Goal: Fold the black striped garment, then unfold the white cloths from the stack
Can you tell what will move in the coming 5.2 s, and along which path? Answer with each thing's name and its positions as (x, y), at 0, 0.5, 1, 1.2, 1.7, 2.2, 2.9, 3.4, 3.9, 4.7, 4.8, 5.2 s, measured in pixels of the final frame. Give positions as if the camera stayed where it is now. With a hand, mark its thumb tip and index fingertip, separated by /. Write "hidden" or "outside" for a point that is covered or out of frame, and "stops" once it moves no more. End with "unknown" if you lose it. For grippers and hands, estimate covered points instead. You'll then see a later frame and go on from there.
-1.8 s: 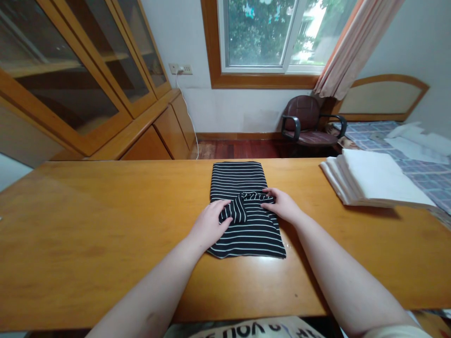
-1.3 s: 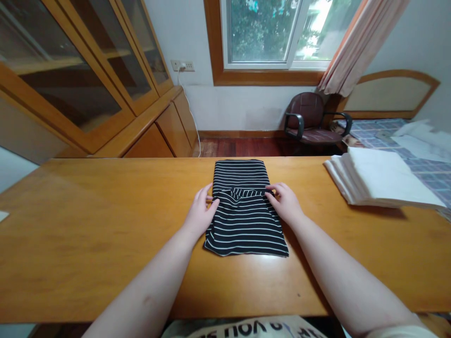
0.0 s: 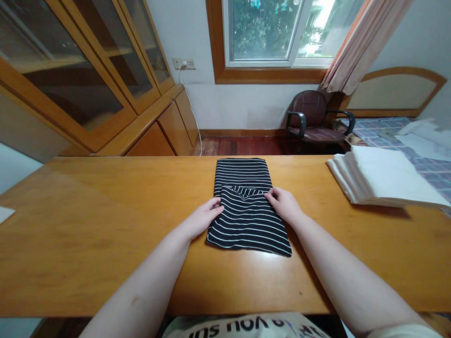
left hand: (223, 206)/(226, 198) (224, 206)/(220, 219) (222, 207)/(221, 190) (223, 208)/(226, 198) (223, 211)/(220, 205) (223, 237)/(223, 199) (221, 234)/(225, 216) (239, 248)/(247, 218) (238, 230)/(240, 207) (220, 210)/(216, 192) (213, 208)/(207, 195) (212, 245)/(213, 226)
right hand: (265, 194)/(268, 198) (269, 192)/(271, 196) (265, 195)/(269, 193) (266, 194)/(270, 194) (264, 193)/(267, 193) (264, 193)/(266, 192) (263, 193)/(266, 191) (265, 194)/(266, 191) (264, 195)/(264, 191) (255, 212)/(249, 196) unknown

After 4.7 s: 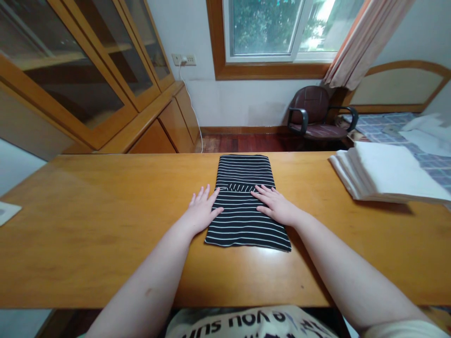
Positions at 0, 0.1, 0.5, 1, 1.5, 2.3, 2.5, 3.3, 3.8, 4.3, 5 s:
black striped garment: (245, 199) (246, 199) (246, 200) (245, 200) (245, 200) (245, 200) (244, 200) (242, 204) (237, 196) (238, 193) (240, 193)
left hand: (222, 207)/(218, 189) (215, 204)/(209, 192) (215, 241)/(215, 222) (212, 239)/(207, 222) (263, 259)/(268, 229) (219, 252)/(226, 221) (205, 233)/(224, 221) (226, 206)/(232, 202) (217, 183)/(218, 179) unknown

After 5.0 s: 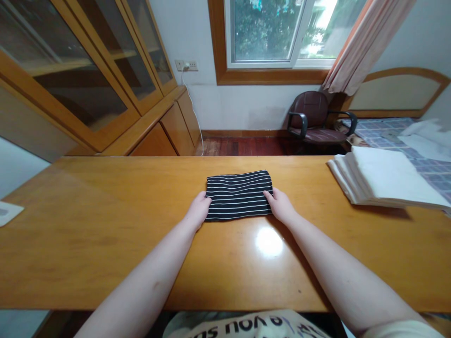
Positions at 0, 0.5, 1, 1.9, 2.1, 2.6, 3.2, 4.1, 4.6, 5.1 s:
black striped garment: (239, 196) (237, 197) (237, 197) (239, 195) (240, 194) (238, 197) (238, 196) (237, 196) (240, 204) (240, 213)
left hand: (212, 196)/(215, 194) (212, 196)/(214, 196) (213, 196)/(206, 187) (241, 199)/(234, 183) (242, 199)/(235, 183) (234, 192)/(231, 180) (220, 182)/(217, 173) (219, 190)/(209, 180) (222, 191)/(216, 185) (224, 202)/(220, 191)
right hand: (264, 191)/(263, 194) (264, 190)/(267, 199) (270, 194)/(270, 188) (271, 193)/(268, 189) (259, 194)/(254, 186) (240, 190)/(243, 177) unknown

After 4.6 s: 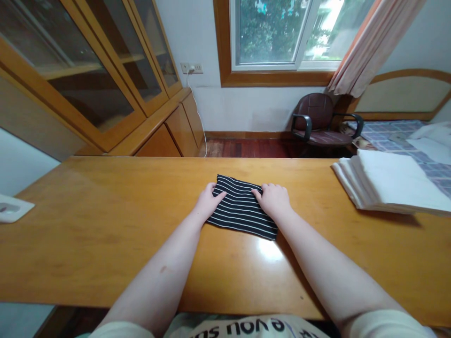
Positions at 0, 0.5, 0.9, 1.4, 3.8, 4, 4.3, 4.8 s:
black striped garment: (242, 207) (241, 216) (242, 227) (266, 210) hidden (404, 168) (409, 166) (421, 178)
left hand: (225, 193)/(218, 186) (226, 204)/(223, 193) (222, 206)/(222, 193) (220, 190)/(219, 186) (222, 192)/(221, 190) (221, 191)/(221, 190) (223, 192)/(223, 191) (237, 197)/(238, 191)
right hand: (253, 190)/(263, 193) (249, 200)/(253, 179) (247, 208)/(245, 204) (273, 188)/(268, 186) unknown

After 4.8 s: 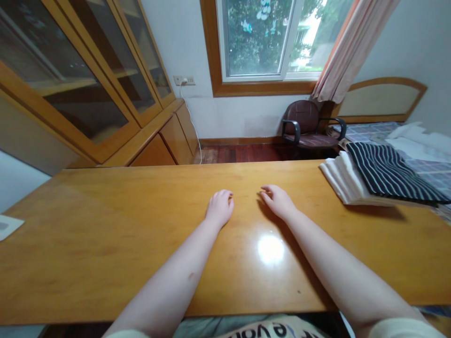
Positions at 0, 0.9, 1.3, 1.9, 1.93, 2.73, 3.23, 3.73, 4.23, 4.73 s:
black striped garment: (389, 173) (389, 173) (389, 173) (389, 173) (389, 173) (389, 173) (372, 164) (266, 200) (253, 212) (249, 215)
left hand: (233, 200)/(234, 195) (240, 197)/(229, 183) unknown

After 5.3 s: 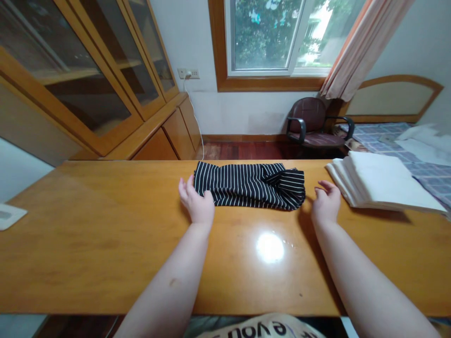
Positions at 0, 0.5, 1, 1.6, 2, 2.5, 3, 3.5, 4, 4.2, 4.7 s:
black striped garment: (250, 185) (253, 188) (272, 244) (271, 243) (273, 237) (266, 216) (266, 234) (231, 213) (93, 217) (84, 214) (88, 219)
folded white cloth: (389, 179) (389, 179) (389, 179) (389, 179) (389, 179) (389, 179) (389, 179) (389, 179) (389, 179) (389, 179) (386, 157)
left hand: (206, 191)/(197, 176) (234, 199)/(239, 198) (246, 208)/(250, 205) (257, 232)/(257, 206) (256, 237)/(255, 214) (216, 189)/(218, 186) (207, 186)/(209, 178) (222, 199)/(229, 191) (131, 201)/(124, 194) (125, 201)/(105, 197) (191, 193)/(186, 181)
right hand: (315, 188)/(317, 182) (278, 200)/(274, 199) (300, 190)/(299, 188) (278, 198)/(273, 198) (334, 185)/(316, 184) (315, 192)/(313, 189) (305, 188)/(300, 186) (282, 206)/(271, 200) (356, 188)/(383, 185) (364, 193)/(383, 189) (400, 185)/(407, 176)

